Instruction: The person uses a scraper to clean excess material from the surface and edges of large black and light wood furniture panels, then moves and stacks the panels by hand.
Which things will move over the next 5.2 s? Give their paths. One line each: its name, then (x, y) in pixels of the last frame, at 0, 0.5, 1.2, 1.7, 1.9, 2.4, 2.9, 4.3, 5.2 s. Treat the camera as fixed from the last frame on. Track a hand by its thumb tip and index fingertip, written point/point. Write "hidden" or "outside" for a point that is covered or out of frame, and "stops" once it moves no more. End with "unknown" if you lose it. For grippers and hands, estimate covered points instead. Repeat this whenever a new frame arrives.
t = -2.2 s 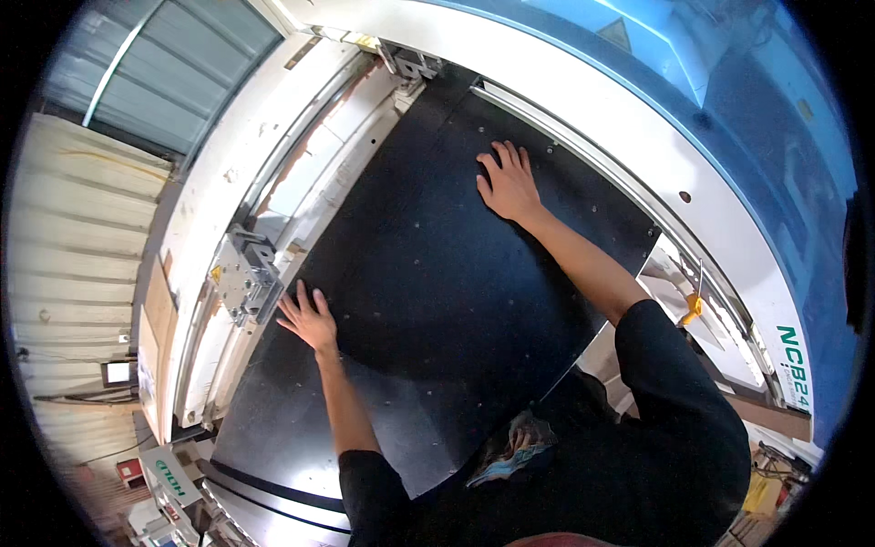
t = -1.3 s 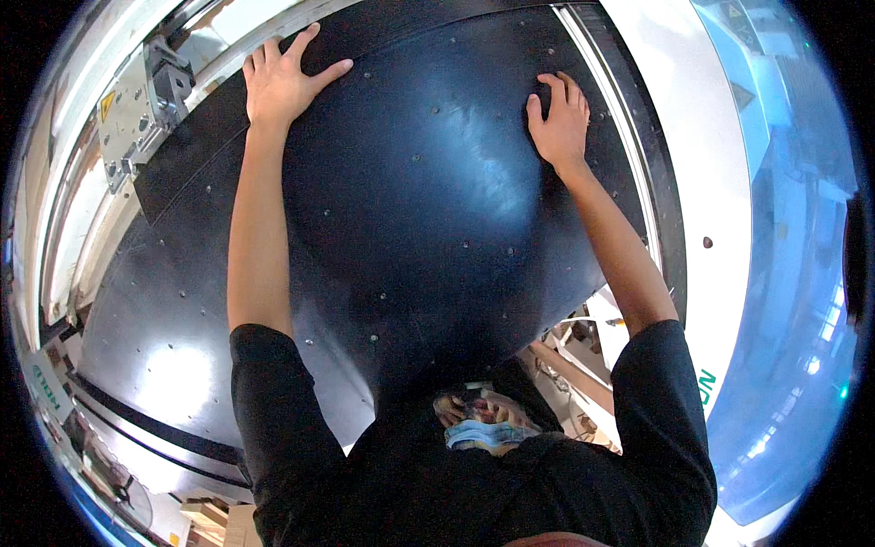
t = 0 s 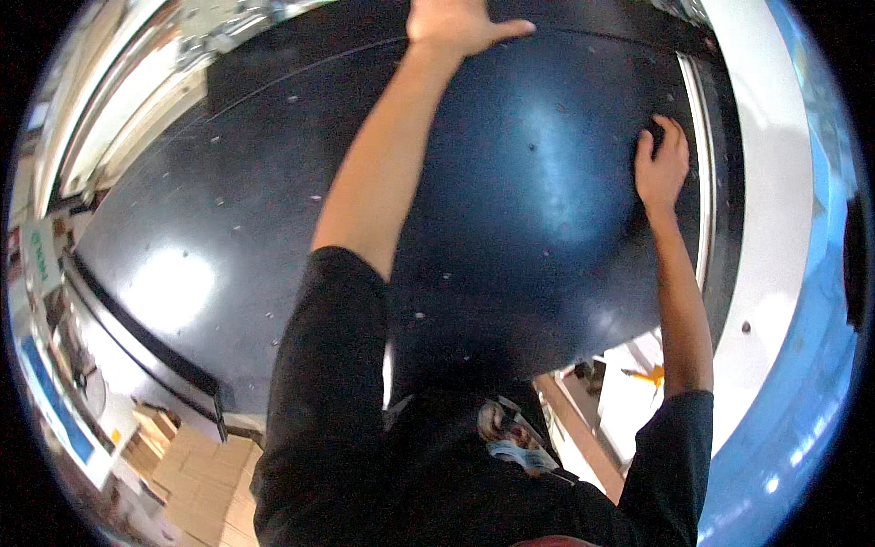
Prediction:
long narrow black panel: (396, 22) (443, 3) (482, 11) (593, 10) (593, 10) (593, 10) hidden hidden hidden
left hand: (528, 27)/outside (528, 30)/outside (525, 32)/outside (585, 153)/(602, 124) (602, 181)/(611, 151) (604, 162)/(606, 132) (562, 187)/(564, 148) (417, 476)/(421, 461) (413, 473)/(417, 456)
right hand: (646, 130)/(659, 113) (646, 130)/(659, 114) (643, 135)/(658, 118) (629, 126)/(646, 113) (628, 130)/(641, 119) (504, 370)/(509, 363) (409, 418)/(405, 411) (405, 469)/(409, 455) (395, 473)/(392, 460)

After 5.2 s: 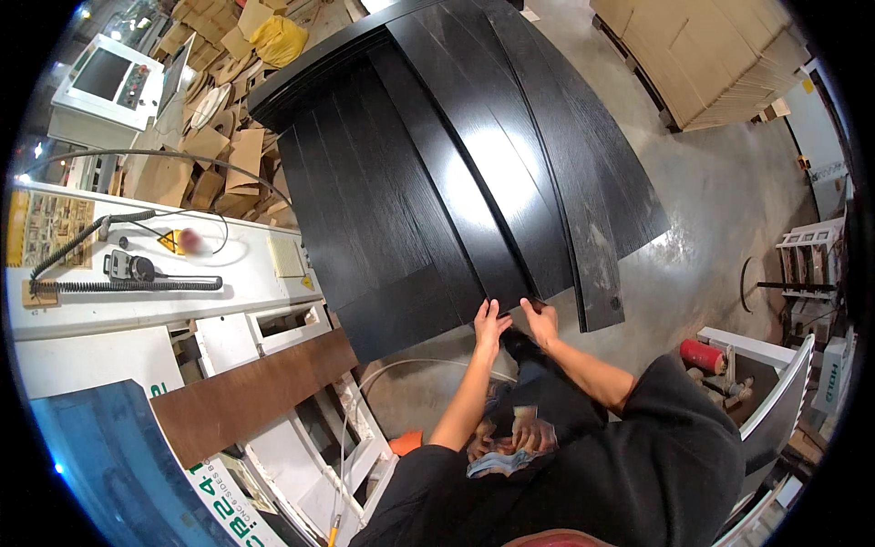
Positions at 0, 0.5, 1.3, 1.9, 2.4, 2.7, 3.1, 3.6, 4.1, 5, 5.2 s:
bunch of long black panels: (462, 191) (454, 176) (459, 189) (471, 200) (456, 249) (463, 304) (485, 385) (481, 482) (478, 543) outside outside
left hand: (495, 298)/(488, 298) (498, 297)/(483, 287) (509, 318)/(490, 306) (508, 313)/(493, 311) (478, 372)/(467, 356) (461, 455)/(452, 430) (475, 511)/(462, 483) outside (656, 531)/(644, 520) outside outside
right hand: (524, 298)/(527, 308) (525, 300)/(527, 312) (531, 316)/(537, 320) (527, 304)/(522, 303) (512, 329)/(500, 337) (463, 243)/(462, 253) (476, 276)/(473, 273) (395, 437)/(399, 426) outside outside outside

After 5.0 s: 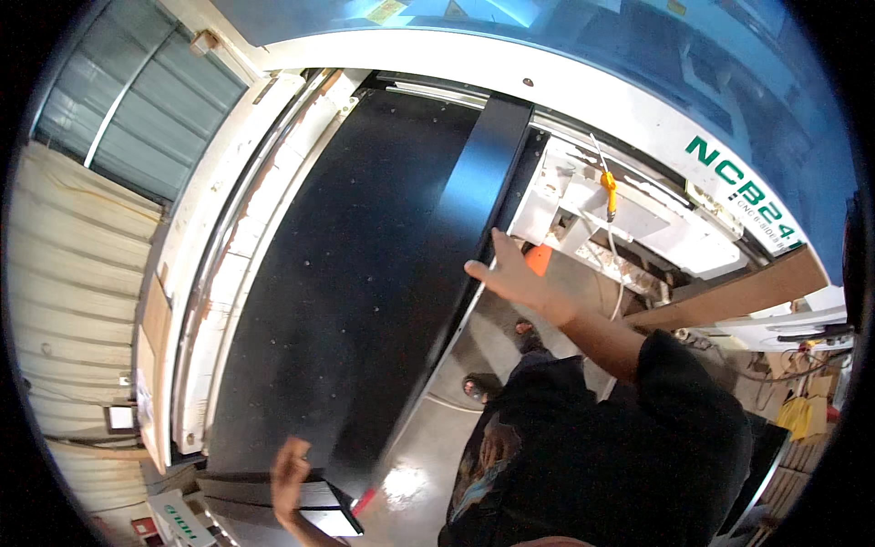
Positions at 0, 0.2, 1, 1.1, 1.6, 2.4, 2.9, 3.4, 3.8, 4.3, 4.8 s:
long narrow black panel: hidden hidden hidden hidden hidden (289, 180) (289, 180) (307, 200) (335, 229) (327, 254) (311, 326)
bunch of long black panels: (431, 280) (431, 280) (435, 302) (427, 322) (410, 317) (453, 289) stops
yellow-handled air gun: (608, 189) (608, 189) hidden hidden hidden hidden (627, 172) (438, 148) (472, 155) (623, 189) hidden
left hand: (311, 465)/(301, 447) (310, 446)/(290, 428) (313, 462)/(324, 455) (309, 454)/(326, 450) (309, 448)/(324, 443) (301, 436)/(281, 429) (312, 259)/(300, 240) (323, 225)/(293, 215) (327, 275)/(298, 259) (343, 260)/(323, 239) (325, 368)/(288, 332)
right hand: (467, 266)/(487, 233) (463, 282)/(482, 251) (542, 106)/(538, 105) (540, 104)/(531, 105) (522, 97)/(514, 99) (597, 158)/(617, 141) (619, 167)/(616, 164) (442, 164)/(454, 159) (473, 175)/(488, 174) (624, 190)/(635, 185) (485, 95)/(477, 104)

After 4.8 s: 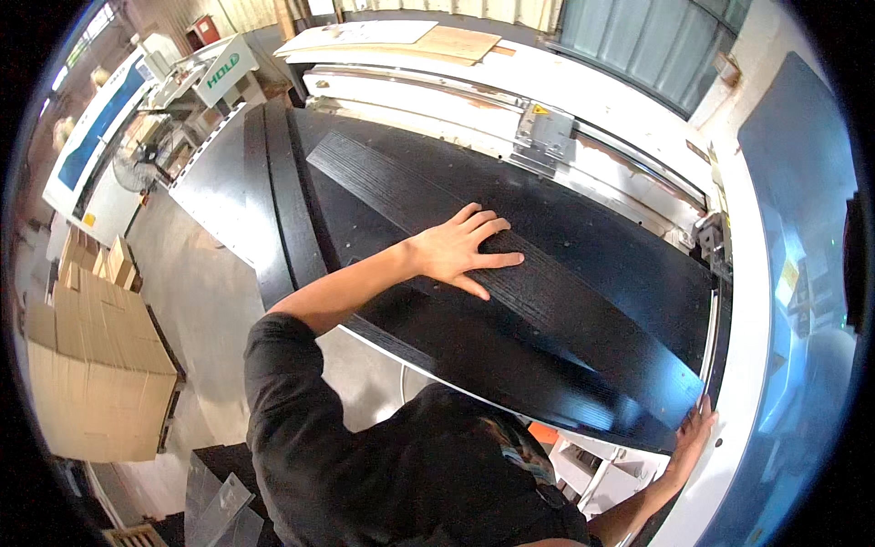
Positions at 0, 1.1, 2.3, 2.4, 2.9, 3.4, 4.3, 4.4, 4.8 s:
long narrow black panel: (526, 280) (257, 222) (265, 192) stops
long narrow black panel: hidden (448, 332) (579, 324) (582, 293) (612, 234) (610, 220) (590, 204) (588, 201) (613, 222)
left hand: (485, 299)/(521, 258) (248, 254)/(239, 242) (287, 189)/(270, 174) (361, 171)/(349, 146) (584, 253)/(591, 213) (597, 223)/(605, 194) (630, 240)/(629, 203) (630, 238)/(628, 202) (640, 247)/(643, 209)
right hand: (715, 417)/(706, 402) (336, 362)/(329, 331) (551, 340)/(551, 300) (561, 319)/(561, 281) (670, 311)/(685, 301) (669, 311)/(684, 301) (670, 311)/(685, 300) (670, 310)/(684, 299) (677, 319)/(690, 306)

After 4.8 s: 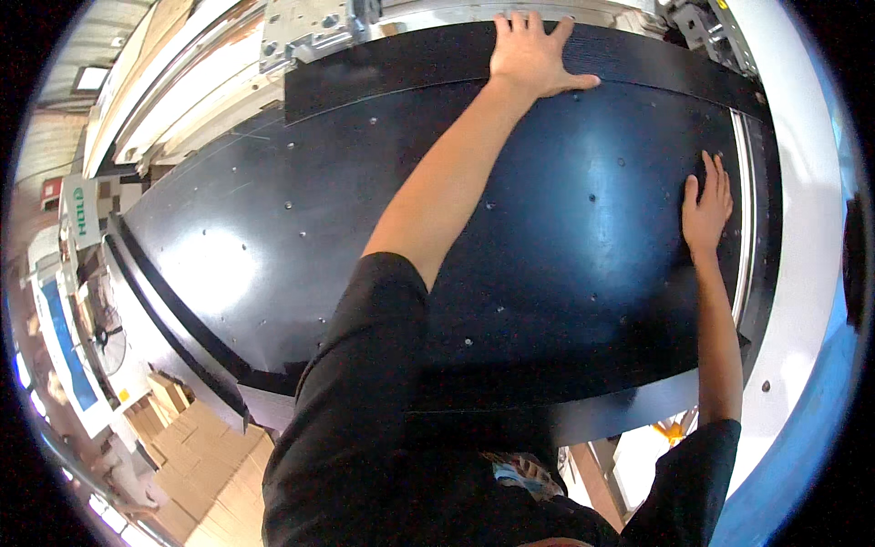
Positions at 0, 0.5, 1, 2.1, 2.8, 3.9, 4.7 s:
long narrow black panel: (526, 55) (530, 54) (453, 339) hidden hidden hidden hidden
left hand: (595, 83)/(570, 14) (596, 88)/(567, 21) (496, 443)/(486, 444) (331, 443)/(334, 436) (243, 450)/(246, 448) (170, 407)/(172, 406) (147, 379)/(147, 378)
right hand: (694, 176)/(708, 151) (691, 176)/(706, 152) (635, 153)/(631, 139) (187, 451)/(189, 447) (237, 358)/(241, 357) (174, 357)/(177, 358) (117, 358)/(118, 358)

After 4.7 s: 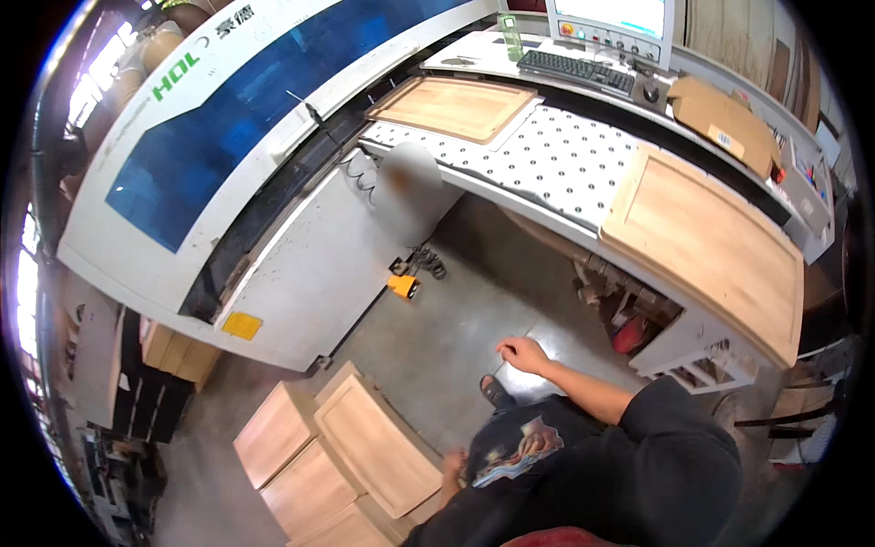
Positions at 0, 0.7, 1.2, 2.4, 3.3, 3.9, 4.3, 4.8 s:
black air gun with coiled hose: (314, 115) (314, 115) (307, 119) (461, 110) (508, 92) (411, 140) (360, 124) (372, 121)
left hand: (454, 444)/(461, 446) (397, 253)/(394, 248) (311, 129)/(286, 125) (466, 114)/(453, 124) (515, 87)/(505, 99) (411, 139)/(415, 149) (367, 124)/(369, 138) (379, 120)/(383, 133)
right hand: (500, 352)/(496, 351) (459, 189)/(459, 185) (538, 148)/(543, 146) (544, 148)/(548, 153) (547, 151)/(548, 156) (555, 152)/(558, 158) (502, 120)/(502, 122) (439, 126)/(442, 129)

